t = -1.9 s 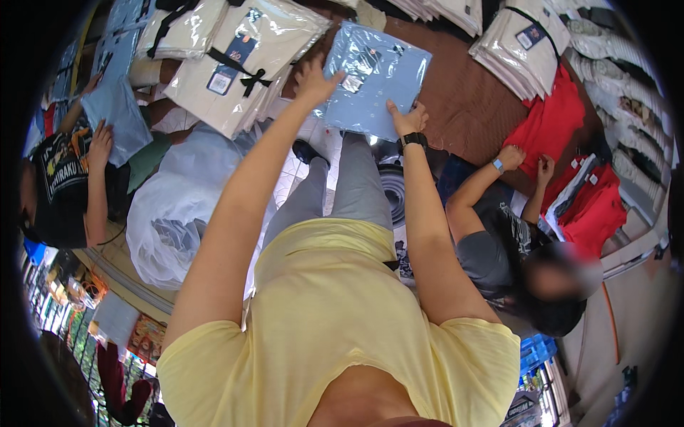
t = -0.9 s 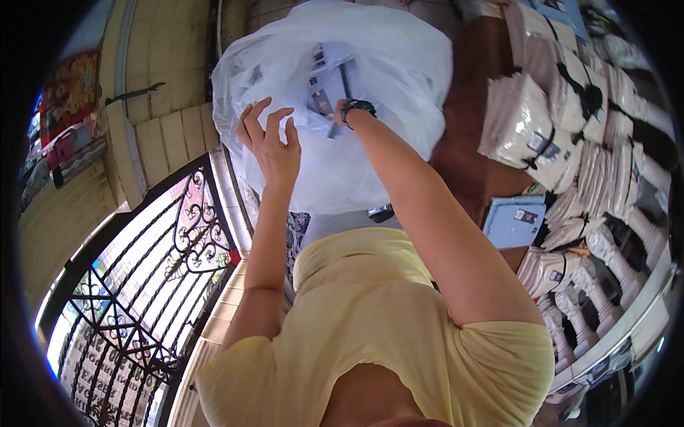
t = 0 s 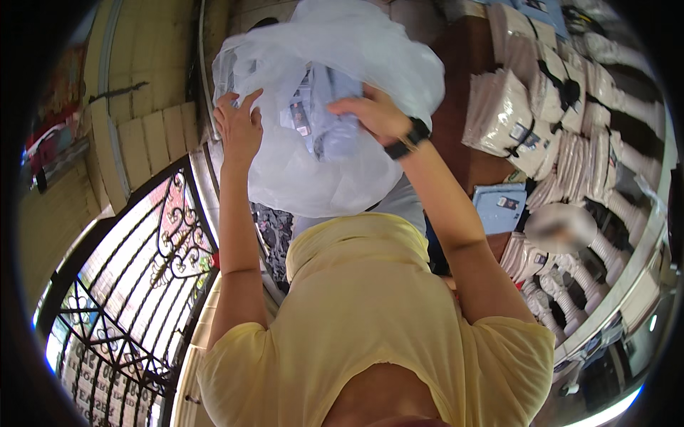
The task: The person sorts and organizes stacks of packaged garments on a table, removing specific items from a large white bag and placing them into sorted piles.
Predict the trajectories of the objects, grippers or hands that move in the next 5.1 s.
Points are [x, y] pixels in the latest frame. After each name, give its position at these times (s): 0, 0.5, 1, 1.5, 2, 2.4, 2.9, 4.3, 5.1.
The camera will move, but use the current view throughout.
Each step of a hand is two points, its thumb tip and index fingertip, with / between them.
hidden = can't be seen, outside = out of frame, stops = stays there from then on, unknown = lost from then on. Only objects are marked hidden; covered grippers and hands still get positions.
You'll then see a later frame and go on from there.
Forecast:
packaged light blue shirt: [329, 112] [558, 255] [565, 283] [536, 237] [539, 248] [534, 291] [567, 296] hidden hidden
packaged light blue shirt: hidden [472, 231] [491, 256] [468, 255] [519, 285] [485, 243] [490, 242] hidden hidden
packaged light blue shirt: hidden hidden hidden hidden hidden hidden hidden [323, 109] [359, 95]
left hand: [255, 108]/[258, 94] [423, 173]/[424, 161] [492, 205]/[491, 195] [514, 169]/[500, 159] [521, 174]/[507, 172] [508, 209]/[493, 207] [498, 233]/[495, 220] [334, 159]/[332, 134] [333, 61]/[325, 61]
right hand: [334, 109]/[331, 96] [472, 240]/[466, 214] [477, 257]/[473, 242] [476, 275]/[467, 263] [519, 303]/[515, 292] [502, 225]/[508, 217] [493, 266]/[490, 266] [310, 110]/[319, 104] [399, 86]/[392, 72]

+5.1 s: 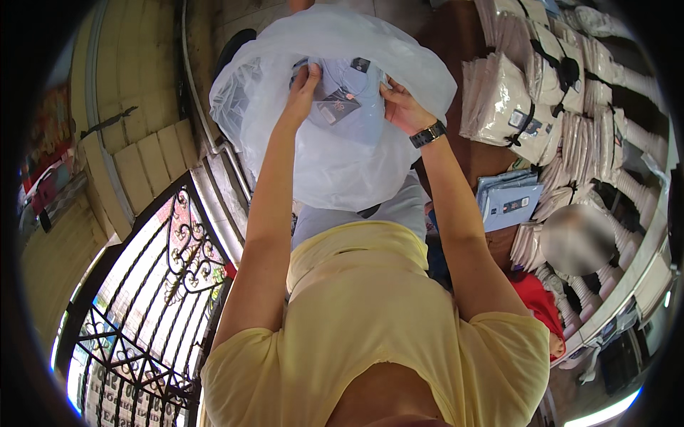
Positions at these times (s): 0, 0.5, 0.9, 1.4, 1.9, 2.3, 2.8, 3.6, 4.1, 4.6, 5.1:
stack of packaged light blue shirts: [509, 200] [509, 200] [509, 200] [509, 200] [509, 200] [509, 200] [509, 200] [509, 200] [509, 200] [509, 200] [495, 198]
large white plastic bag: [331, 117] [331, 117] [294, 121] [409, 84] stops
packaged light blue shirt: [344, 99] [343, 108] [267, 121] [243, 96] [232, 105] [258, 130] [241, 78] [287, 31] [373, 123] hidden hidden
packaged light blue shirt: hidden hidden hidden [301, 89] [301, 94] [300, 110] [384, 81] [500, 241] [511, 248] [513, 243] [503, 203]
left hand: [312, 67]/[306, 67] [299, 79]/[295, 83] [250, 109]/[226, 103] [224, 73]/[207, 73] [232, 102]/[218, 97] [249, 109]/[232, 110] [214, 70]/[206, 78] [295, 72]/[306, 73] [495, 204]/[480, 195] [491, 243]/[487, 229] [487, 209]/[482, 184]
right hand: [384, 85]/[375, 70] [394, 81]/[385, 70] [335, 81]/[334, 65] [309, 77]/[309, 68] [314, 85]/[313, 75] [311, 95]/[309, 84] [365, 137]/[386, 112] [486, 253]/[494, 244] [507, 278]/[511, 268] [523, 250]/[533, 247] [493, 210]/[487, 217]

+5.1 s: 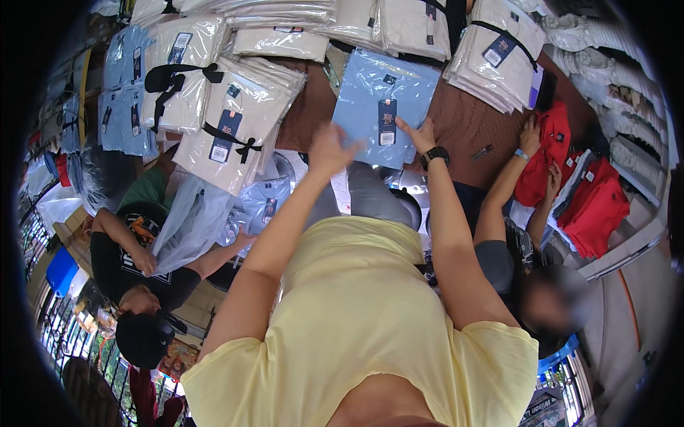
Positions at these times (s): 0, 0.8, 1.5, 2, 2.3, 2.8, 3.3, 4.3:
stack of packaged light blue shirts: [383, 110] [423, 126] [400, 127] [395, 124] [398, 124] [396, 122] [417, 124] [411, 127]
black fabric ribbon: [164, 81] [164, 81] [164, 81] [156, 90] [159, 85] [324, 82] [336, 82] [326, 75]
left hand: [364, 153]/[340, 140] [375, 151]/[362, 121] [387, 139]/[375, 115] [172, 104]/[156, 106] [215, 102]/[204, 99] [343, 115]/[346, 104] [376, 132]/[375, 116] [370, 136]/[363, 91]
right hand: [394, 121]/[419, 117] [419, 164]/[425, 141] [418, 137]/[421, 125] [415, 131]/[413, 127] [417, 131]/[413, 128] [416, 131]/[412, 127] [451, 150]/[437, 140] [429, 152]/[434, 133]

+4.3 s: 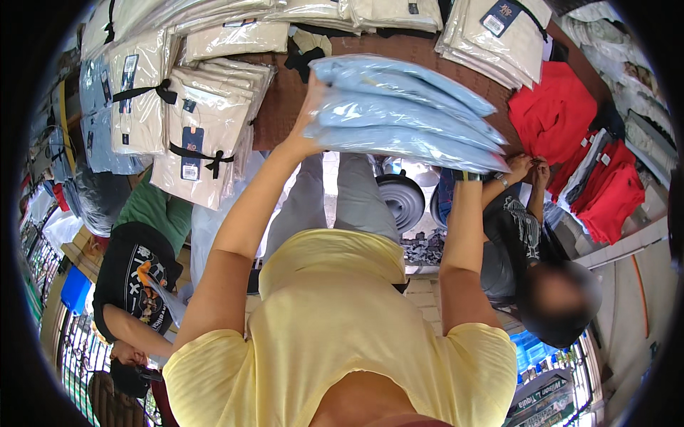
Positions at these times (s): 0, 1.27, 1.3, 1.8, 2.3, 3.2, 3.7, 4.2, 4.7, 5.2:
stack of packaged light blue shirts: [404, 114] [372, 106] [371, 106] [378, 105] [405, 103] [392, 102] stops
black fabric ribbon: [302, 60] [302, 60] [302, 60] [423, 147] [320, 71] [343, 73] [328, 64] [336, 63] [349, 64] [355, 62]
left hand: [355, 129]/[343, 77] [345, 99]/[335, 71] [345, 98]/[335, 71] [356, 99]/[343, 70] [381, 100]/[368, 79] [358, 88]/[358, 76] [346, 75]/[347, 69] [350, 72]/[352, 69] [356, 75]/[356, 72] [360, 72]/[362, 76]
right hand: [428, 140]/[434, 117] [406, 141]/[408, 129] [402, 142]/[407, 131] [432, 154]/[428, 153] [394, 90]/[392, 90] [373, 85]/[370, 77] [349, 70]/[344, 66] [335, 60]/[346, 42] [358, 64]/[356, 45] [374, 61]/[370, 50]

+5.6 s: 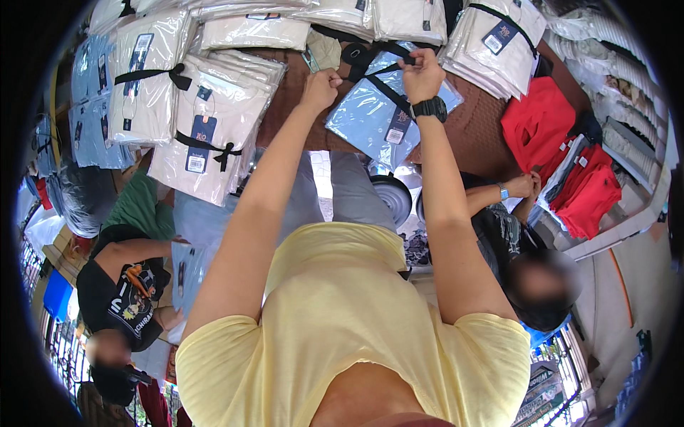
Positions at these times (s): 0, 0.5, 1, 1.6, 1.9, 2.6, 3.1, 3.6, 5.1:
black fabric ribbon: [374, 75] [373, 79] [365, 77] [357, 66] stops
left hand: [339, 80]/[338, 81] [331, 94]/[334, 104] [332, 85]/[330, 90] [351, 90]/[350, 84] [345, 83]/[344, 79] [355, 78]/[354, 74] [356, 81]/[352, 79] [354, 80]/[352, 78] [358, 76]/[355, 79]
right hand: [402, 64]/[406, 56] [409, 82]/[429, 62] [412, 72]/[437, 58] [354, 76]/[356, 70] [355, 75]/[360, 72] [361, 80]/[363, 76] [362, 80]/[365, 76] [355, 74]/[361, 76] [358, 75]/[359, 65]

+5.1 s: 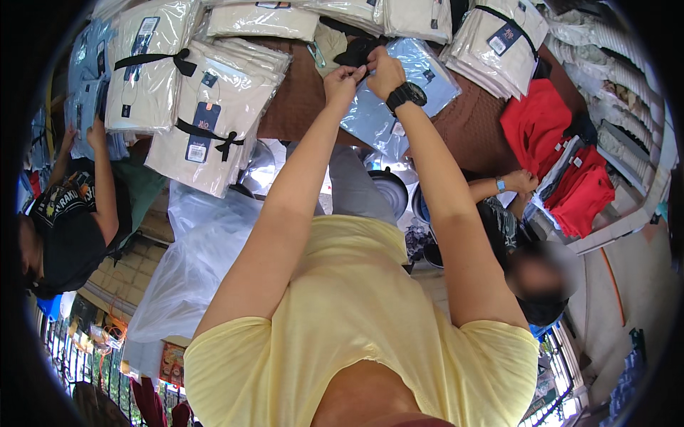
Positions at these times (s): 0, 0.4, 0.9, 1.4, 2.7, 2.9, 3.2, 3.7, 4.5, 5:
black fabric ribbon: [360, 58] [363, 58] [362, 60] [362, 61] [363, 60] [363, 60] [358, 61] [371, 71] [364, 67] [363, 67]
small thread snips: [316, 54] [316, 54] [316, 54] [316, 54] [316, 54] [316, 54] [316, 54] [307, 44] [351, 95] [348, 89]
left hand: [362, 70]/[359, 73] [356, 80]/[358, 69] [361, 68]/[356, 64] [362, 67]/[357, 66] [360, 79]/[362, 80] [360, 77]/[362, 76] [344, 68]/[346, 65] [352, 87]/[350, 80] [351, 71]/[350, 63] [353, 74]/[350, 65]
right hand: [363, 69]/[365, 59] [370, 73]/[365, 70] [375, 74]/[376, 60] [373, 75]/[377, 62] [366, 82]/[369, 77] [368, 83]/[370, 76] [371, 83]/[372, 75] [310, 55]/[319, 52] [360, 86]/[350, 96] [358, 73]/[348, 86]

